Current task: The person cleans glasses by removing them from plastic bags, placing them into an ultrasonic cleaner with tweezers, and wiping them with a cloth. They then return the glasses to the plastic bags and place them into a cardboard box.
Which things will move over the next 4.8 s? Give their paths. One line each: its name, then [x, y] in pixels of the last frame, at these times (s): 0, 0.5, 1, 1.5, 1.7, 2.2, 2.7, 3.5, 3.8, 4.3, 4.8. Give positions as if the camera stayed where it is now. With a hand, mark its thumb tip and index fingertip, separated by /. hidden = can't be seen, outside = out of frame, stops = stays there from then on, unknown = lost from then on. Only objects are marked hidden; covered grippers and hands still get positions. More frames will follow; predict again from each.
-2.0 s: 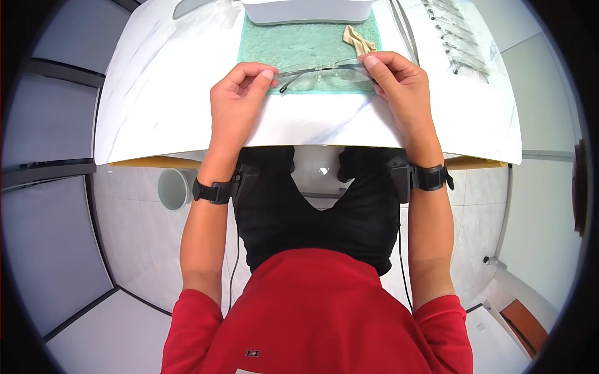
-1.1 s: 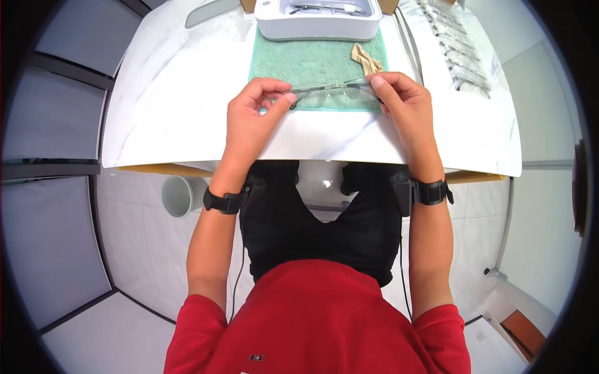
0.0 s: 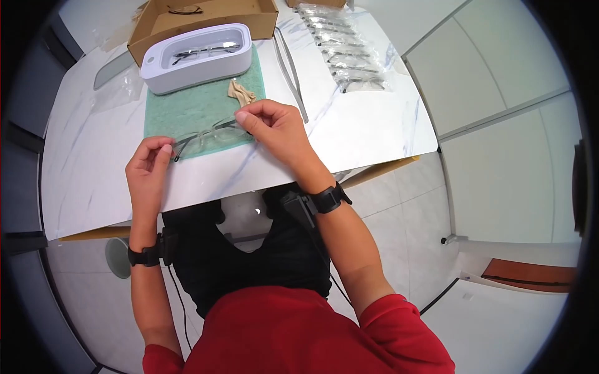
thin dark-framed glasses: [208, 134] [206, 136] [201, 137] [196, 137] [195, 136] [200, 136] [198, 135] [199, 136] [198, 135] [198, 135] [202, 127]
left hand: [169, 148]/[171, 142] [172, 150]/[171, 144] [168, 149]/[166, 142] [158, 150]/[158, 140] [157, 150]/[155, 139] [166, 152]/[163, 142] [165, 150]/[162, 141] [164, 150]/[164, 142] [162, 149]/[162, 141] [165, 148]/[164, 140] [143, 138]/[140, 127]
right hand: [240, 119]/[238, 116] [238, 119]/[239, 119] [234, 128]/[235, 121] [235, 125]/[234, 117] [235, 123]/[234, 115] [236, 121]/[236, 115] [237, 128]/[233, 117] [237, 126]/[233, 117] [235, 127]/[233, 117] [233, 133]/[232, 121] [237, 125]/[236, 113]

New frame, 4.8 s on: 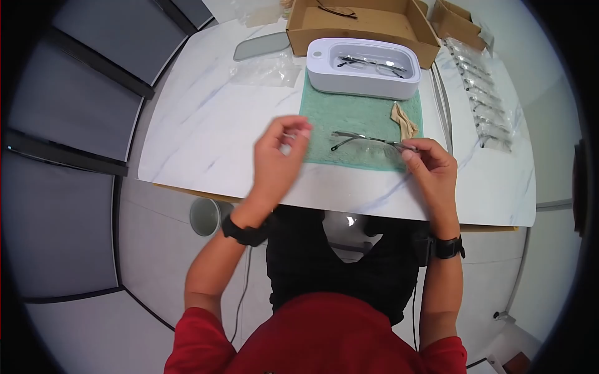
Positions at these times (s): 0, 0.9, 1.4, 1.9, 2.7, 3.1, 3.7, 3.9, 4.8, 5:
thin dark-framed glasses: [369, 143] [374, 142] [346, 154] [324, 173] [324, 182] [318, 189] [323, 190] [317, 196] stops
clear plastic bag: [264, 74] [248, 100] [264, 138] [266, 146] [268, 149] [268, 149] [268, 142] stops
left hand: [304, 130]/[302, 119] [258, 110]/[255, 111] [271, 154]/[272, 155] [288, 165]/[289, 166] [295, 170]/[291, 169] [294, 168]/[292, 167] [294, 163]/[290, 162] [294, 165]/[290, 164] [294, 165]/[293, 161] [295, 163]/[293, 158]
right hand: [403, 155]/[404, 142] [404, 152]/[405, 141] [384, 171]/[389, 157] [351, 196]/[360, 188] [348, 213]/[356, 210] [338, 218]/[346, 220] [342, 220]/[350, 219] [336, 224]/[343, 225] stops

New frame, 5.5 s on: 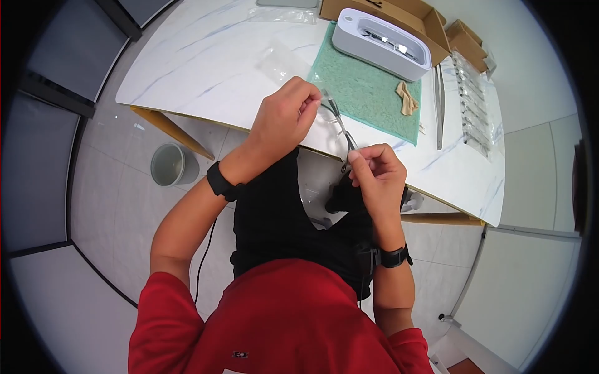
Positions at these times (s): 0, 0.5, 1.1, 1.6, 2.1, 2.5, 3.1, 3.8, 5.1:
thin dark-framed glasses: [340, 127] [341, 122] [348, 107] [353, 96] [363, 89] [362, 94] [350, 100] [354, 104] [476, 153]
clear plastic bag: [290, 71] [307, 78] [326, 80] [342, 78] [351, 82] [356, 94] [350, 104] [356, 107] [477, 153]
left hand: [314, 102]/[315, 100] [332, 117]/[334, 114] [335, 115]/[339, 111] [348, 124]/[351, 120] [366, 145]/[376, 140] [360, 112]/[355, 92] [351, 94]/[355, 92] [351, 93]/[355, 94] [384, 134]/[385, 130]
right hand: [351, 154]/[356, 157] [345, 146]/[351, 147] [354, 135]/[360, 139] [355, 139]/[364, 134] [367, 130]/[380, 124] [377, 135]/[390, 137] [384, 138]/[389, 132] [422, 131]/[407, 120] [496, 161]/[502, 156]

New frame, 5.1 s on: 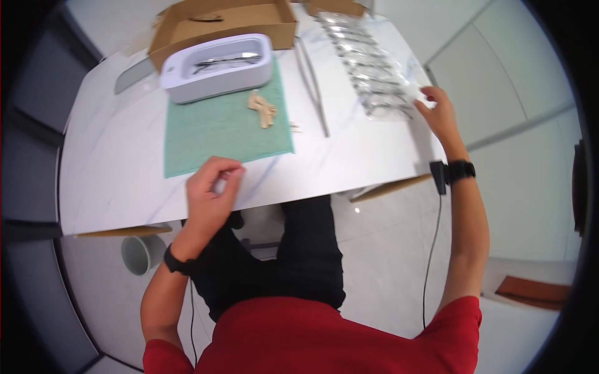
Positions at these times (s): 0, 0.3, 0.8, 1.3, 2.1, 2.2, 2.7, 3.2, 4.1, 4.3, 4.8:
beige wiping cloth: [262, 109] [262, 109] [257, 102] [252, 135] stops
long metal tweezers: [313, 85] [313, 85] [313, 85] [313, 85] [279, 52] [270, 52] [261, 47] [249, 41] [242, 102] [243, 101] [228, 6]
thin dark-framed glasses: [226, 63] [226, 63] [226, 63] [226, 63] [226, 63] [226, 63] [226, 63] [212, 49] [202, 117] stops
left hand: [239, 171]/[237, 167] [238, 174]/[236, 171] [232, 180]/[229, 180] [185, 180]/[182, 181] stops
right hand: [416, 101]/[422, 91] [372, 87]/[377, 77] [264, 114]/[261, 95] [311, 93]/[321, 70] [335, 63]/[323, 45] [325, 57]/[311, 41] [315, 51]/[297, 35] [305, 41]/[290, 29] [304, 98]/[282, 83] [310, 92]/[286, 75] [269, 6]/outside

